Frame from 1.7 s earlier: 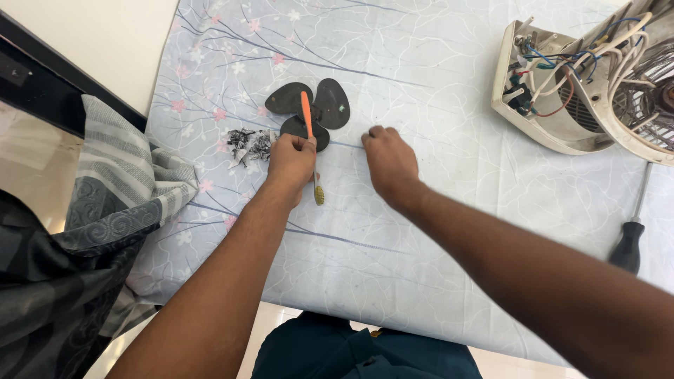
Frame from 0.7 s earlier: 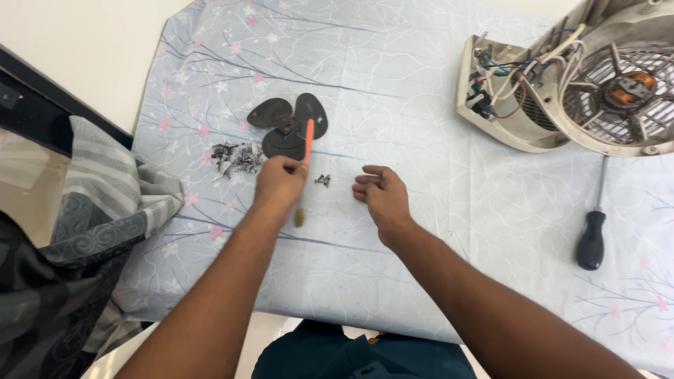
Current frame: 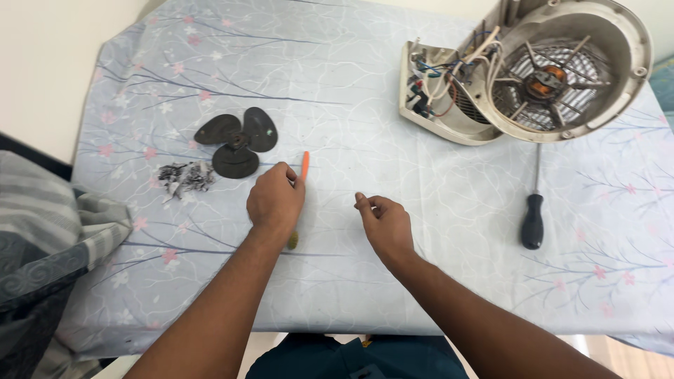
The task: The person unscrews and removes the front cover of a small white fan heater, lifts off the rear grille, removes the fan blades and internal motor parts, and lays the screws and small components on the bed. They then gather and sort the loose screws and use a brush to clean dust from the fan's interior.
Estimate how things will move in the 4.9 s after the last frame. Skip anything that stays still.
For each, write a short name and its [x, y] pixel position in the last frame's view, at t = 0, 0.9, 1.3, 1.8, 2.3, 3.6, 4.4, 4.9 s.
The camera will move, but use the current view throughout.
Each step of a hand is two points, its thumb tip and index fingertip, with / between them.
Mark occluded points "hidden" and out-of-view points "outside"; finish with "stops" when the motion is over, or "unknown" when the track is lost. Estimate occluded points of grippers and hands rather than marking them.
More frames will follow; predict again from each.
orange toothbrush: [301, 192] hidden hidden hidden hidden [365, 192] stops
white heater housing with motor: [553, 74] [525, 75] [523, 81] [533, 89] [546, 97] [470, 166] stops
white heater cover with grille: [445, 97] [445, 97] [445, 97] [421, 95] [437, 56] [381, 64] [385, 78] [374, 75]
left hand: [303, 180]/[291, 184] [365, 113]/[346, 109] [376, 78]/[356, 86] [382, 68]/[371, 96] [376, 52]/[373, 78] [320, 95]/[321, 104] [352, 34]/[330, 70] [348, 42]/[318, 65]
right hand: [357, 195]/[358, 210] [618, 84]/[615, 98] [596, 82]/[566, 85] [601, 104]/[576, 107] [611, 125]/[579, 126] [517, 199]/[487, 195] [521, 206]/[502, 204] [519, 200]/[507, 194]

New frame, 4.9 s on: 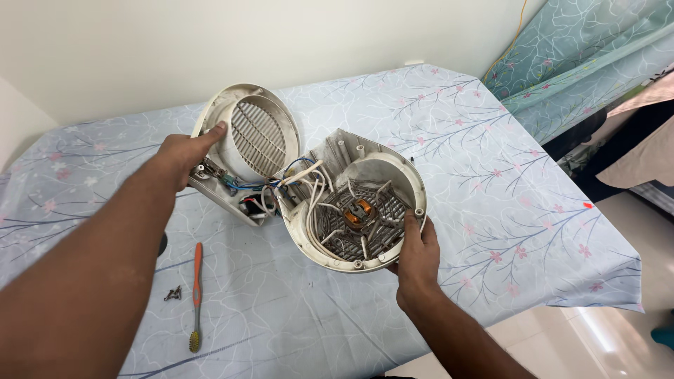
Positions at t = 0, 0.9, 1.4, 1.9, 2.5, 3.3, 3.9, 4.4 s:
white heater housing with motor: [353, 204] [333, 213] [321, 221] [314, 221] [312, 220] [310, 214] [304, 212] [305, 211]
white heater cover with grille: [244, 149] [230, 62] [243, 106] [247, 133] [303, 125] stops
left hand: [223, 125]/[208, 149] [197, 91]/[212, 98] [208, 123]/[230, 138] [214, 144]/[238, 151] [245, 182]/[252, 190] [249, 240]/[245, 238] [230, 210]/[235, 204] [236, 230]/[233, 229]
right hand: [411, 216]/[406, 211] [367, 254]/[377, 255] [339, 285]/[358, 270] [371, 248]/[368, 253] [335, 267]/[333, 269] [373, 169]/[375, 180] [379, 207]/[377, 218] [380, 206]/[378, 222]

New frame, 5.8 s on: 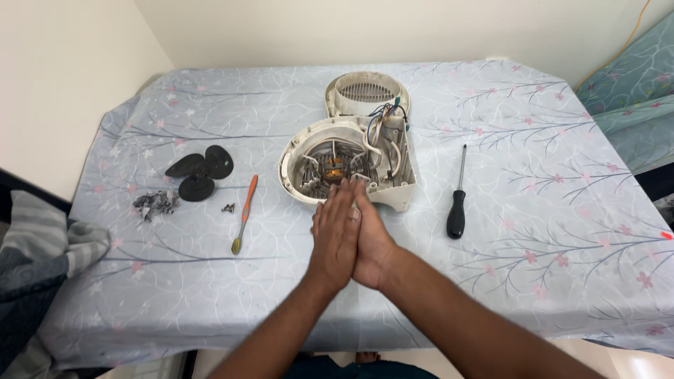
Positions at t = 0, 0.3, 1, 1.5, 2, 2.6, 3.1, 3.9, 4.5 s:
orange toothbrush: [245, 214] [245, 214] [245, 214] [255, 222] [260, 214] [267, 222] [267, 222] [265, 218] [261, 216]
left hand: [357, 215]/[352, 183] [344, 220]/[328, 189] [284, 186]/[270, 180] [260, 238]/[237, 233] [269, 228]/[262, 233] [251, 219]/[225, 216] [243, 217]/[230, 217] [268, 230]/[258, 234] [301, 187]/[285, 186]
right hand: [366, 185]/[324, 206] [370, 136]/[357, 119] [350, 200]/[359, 164] [357, 210]/[360, 192] [372, 206]/[373, 199] [371, 205]/[375, 203] [360, 205]/[367, 205] [356, 210]/[362, 205] [448, 224]/[484, 219]

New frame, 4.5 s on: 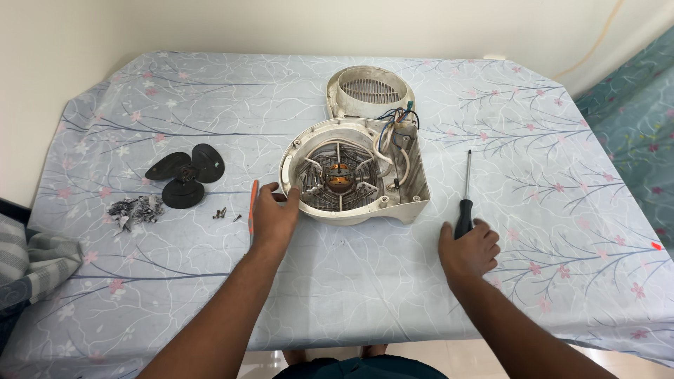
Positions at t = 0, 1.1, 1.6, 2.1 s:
orange toothbrush: [252, 219] [252, 219] [241, 205] [325, 195]
left hand: [297, 188]/[278, 186] [262, 225]/[237, 216] [243, 227]/[238, 232] [315, 193]/[313, 192]
right hand: [445, 226]/[479, 222] [458, 226]/[479, 217] [430, 198]/[438, 185] [351, 209]/[352, 187]

